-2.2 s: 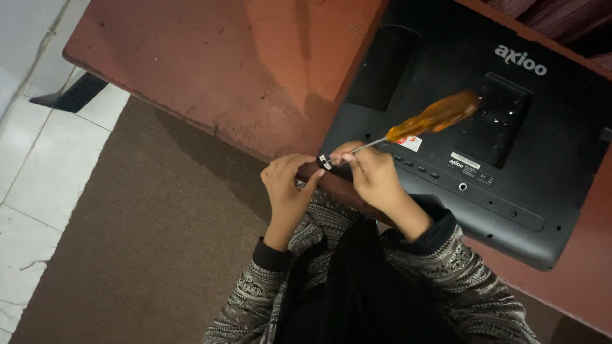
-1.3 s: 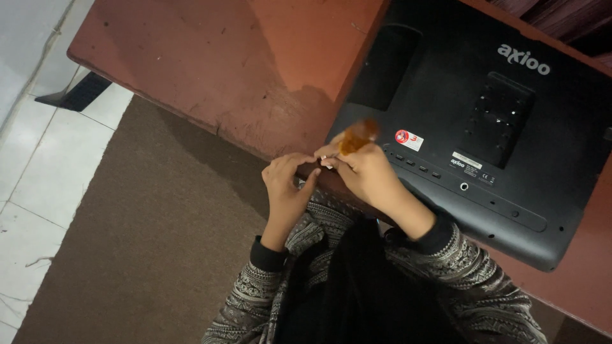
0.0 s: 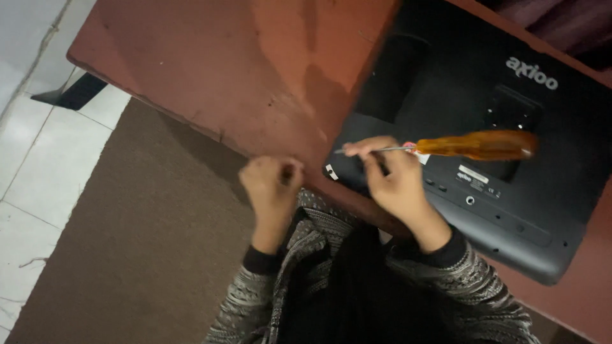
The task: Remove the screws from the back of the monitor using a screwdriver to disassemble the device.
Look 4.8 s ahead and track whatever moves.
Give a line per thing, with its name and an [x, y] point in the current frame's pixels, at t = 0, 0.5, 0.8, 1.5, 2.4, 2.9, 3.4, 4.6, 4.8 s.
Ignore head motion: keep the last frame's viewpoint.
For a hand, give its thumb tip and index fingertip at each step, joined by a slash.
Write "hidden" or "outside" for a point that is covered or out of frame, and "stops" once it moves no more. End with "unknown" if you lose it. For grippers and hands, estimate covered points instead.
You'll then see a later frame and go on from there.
orange-handled screwdriver: [432, 147] [440, 112] [435, 111] [469, 106] [532, 153] [448, 152] [404, 161] [394, 169] [402, 148]
black Axioo monitor: [488, 141] [488, 141] [488, 141] [488, 141] [485, 186] stops
small dark screw: [298, 169] [289, 147] [284, 134] [272, 105] stops
left hand: [300, 165]/[294, 165] [255, 110]/[257, 109] [262, 103]/[257, 106] [317, 172]/[314, 155] [396, 245]/[385, 201] [349, 196]/[356, 183] [420, 171]/[435, 116] [391, 172]/[388, 149] [407, 171]/[407, 137]
right hand: [361, 152]/[356, 153] [368, 126]/[368, 128] [365, 125]/[363, 126] [393, 125]/[392, 125] [432, 159]/[438, 165] [384, 157]/[385, 160] [388, 171]/[374, 167] [373, 167]/[375, 158] [383, 168]/[381, 164]

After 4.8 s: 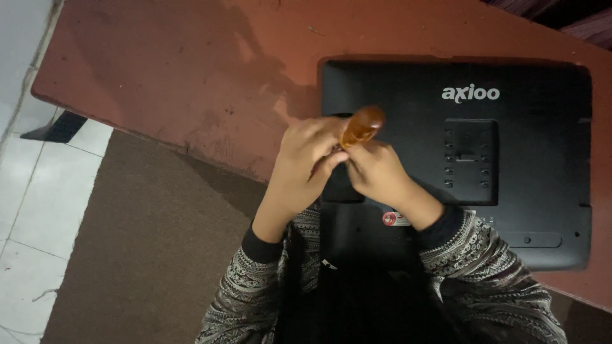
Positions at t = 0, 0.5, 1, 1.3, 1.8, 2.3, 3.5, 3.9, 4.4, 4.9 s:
orange-handled screwdriver: [354, 135] [337, 187] [385, 119] [374, 124] [378, 120] [373, 132] [370, 139] [369, 140] [443, 136] [430, 114]
left hand: [353, 157]/[346, 123] [359, 169]/[338, 146] [319, 163]/[320, 155] [320, 162]/[321, 154] [322, 162]/[323, 153] [323, 161]/[323, 153] [340, 171]/[317, 160] [331, 160]/[323, 156] [289, 137]/[283, 142] [204, 108]/[198, 96]
right hand: [345, 158]/[343, 154] [326, 167]/[331, 160] [336, 147]/[335, 153] [333, 147]/[334, 158] [336, 146]/[333, 153] [334, 149]/[330, 154] [332, 153]/[323, 140] [337, 155]/[328, 142] [354, 134]/[356, 134] [351, 122]/[353, 125]

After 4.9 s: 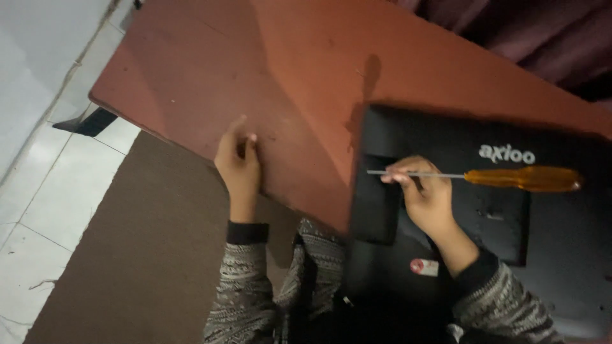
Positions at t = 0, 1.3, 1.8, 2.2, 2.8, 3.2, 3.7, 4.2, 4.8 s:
orange-handled screwdriver: [476, 177] [470, 171] [497, 163] [581, 223] [582, 328] outside [512, 211] [410, 192] [396, 201]
black Axioo monitor: [488, 222] [488, 222] [488, 222] [488, 222] [496, 210] [503, 196] [515, 202] stops
left hand: [251, 135]/[248, 125] [264, 136]/[265, 122] [261, 137]/[260, 132] [352, 199]/[360, 194] [398, 147]/[389, 118] [392, 224]/[361, 169] [391, 282]/[396, 256] [327, 218]/[334, 208] [412, 230]/[425, 200]
right hand: [394, 171]/[395, 173] [389, 170]/[391, 171] [410, 158]/[411, 163] [562, 203]/[537, 202] [595, 279]/[586, 256] outside [443, 205]/[422, 207] [365, 196]/[368, 197] [366, 199]/[369, 199]

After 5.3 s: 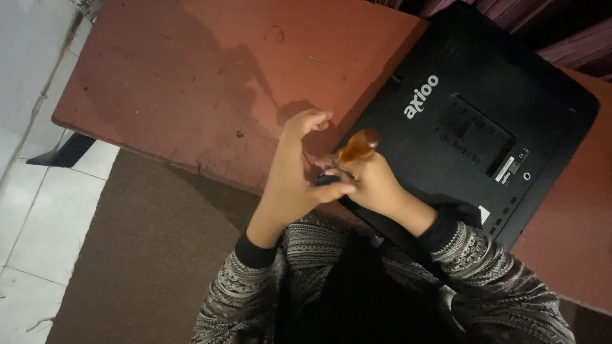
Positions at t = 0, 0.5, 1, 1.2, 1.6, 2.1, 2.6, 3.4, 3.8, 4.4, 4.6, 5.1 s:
orange-handled screwdriver: [350, 153] [336, 182] [332, 156] [335, 163] [336, 159] [343, 155] [354, 159] [406, 138] [396, 150] [404, 145] [466, 154] [585, 291]
small dark screw: hidden hidden hidden hidden hidden hidden [316, 176] [260, 148] [237, 136] [238, 136] hidden hidden
left hand: [361, 193]/[328, 112] [363, 202]/[345, 143] [345, 171]/[337, 142] [339, 176]/[333, 159] [334, 169]/[323, 171] [337, 189]/[321, 159] [315, 184]/[311, 176] [236, 157]/[229, 159] [237, 142]/[230, 142] [239, 140]/[232, 139] [235, 139]/[229, 140] [368, 143]/[360, 114]
right hand: [320, 175]/[330, 179] [322, 179]/[319, 176] [325, 175]/[332, 175] [336, 175]/[348, 183] [331, 175]/[339, 182] [325, 171]/[325, 176] [322, 169]/[323, 174] [347, 148]/[339, 153] [337, 153]/[330, 155] [343, 150]/[338, 153] [391, 144]/[379, 146] [562, 230]/[551, 218]

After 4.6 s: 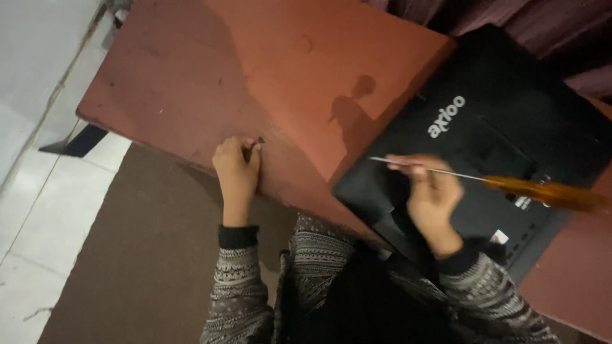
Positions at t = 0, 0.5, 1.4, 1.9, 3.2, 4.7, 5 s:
orange-handled screwdriver: [497, 183] [604, 326] outside [441, 181] [413, 186] [418, 180] [402, 187]
black Axioo monitor: [486, 168] [486, 173] [469, 170] [475, 169] stops
left hand: [257, 146]/[251, 147] [392, 161]/[385, 131] [409, 235]/[368, 194] [378, 236]/[343, 201] [428, 202]/[428, 154] [427, 186]/[424, 188] [421, 183]/[403, 189]
right hand: [420, 166]/[406, 166] [583, 262]/[571, 249] [601, 192]/[573, 187] [414, 186]/[401, 191] [405, 190]/[389, 173] [392, 196]/[392, 196] [389, 196]/[394, 190]

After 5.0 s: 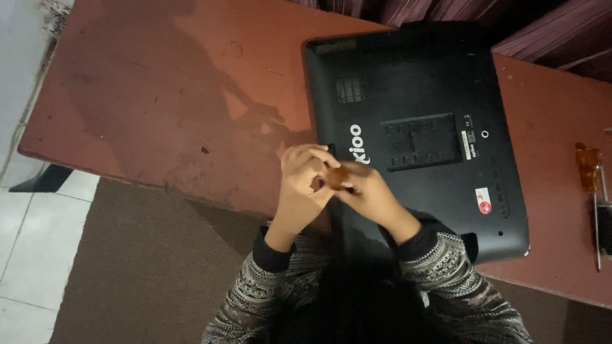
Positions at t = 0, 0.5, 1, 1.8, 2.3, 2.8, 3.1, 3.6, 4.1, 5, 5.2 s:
orange-handled screwdriver: [336, 178] [359, 170] [370, 164] [393, 163] [419, 145] [426, 149] [418, 146] [417, 145] [419, 147] [426, 151] [432, 153]
small dark screw: hidden hidden hidden hidden [328, 176] [242, 164] [198, 157] [202, 151] hidden hidden hidden
left hand: [346, 171]/[329, 180] [348, 174]/[349, 165] [345, 180]/[328, 164] [316, 179]/[318, 171] [328, 180]/[325, 171] [205, 175]/[201, 178] [198, 161]/[191, 163] [203, 159]/[195, 159] [315, 210]/[310, 196] [338, 210]/[326, 169] [346, 207]/[331, 165]
right hand: [331, 187]/[334, 181] [341, 177]/[341, 183] [331, 176]/[336, 175] [343, 170]/[336, 170] [357, 160]/[350, 164] [362, 159]/[355, 160] [355, 156]/[350, 159] [356, 156]/[350, 158] [358, 157]/[354, 159] [360, 156]/[354, 156] [367, 151]/[362, 151]

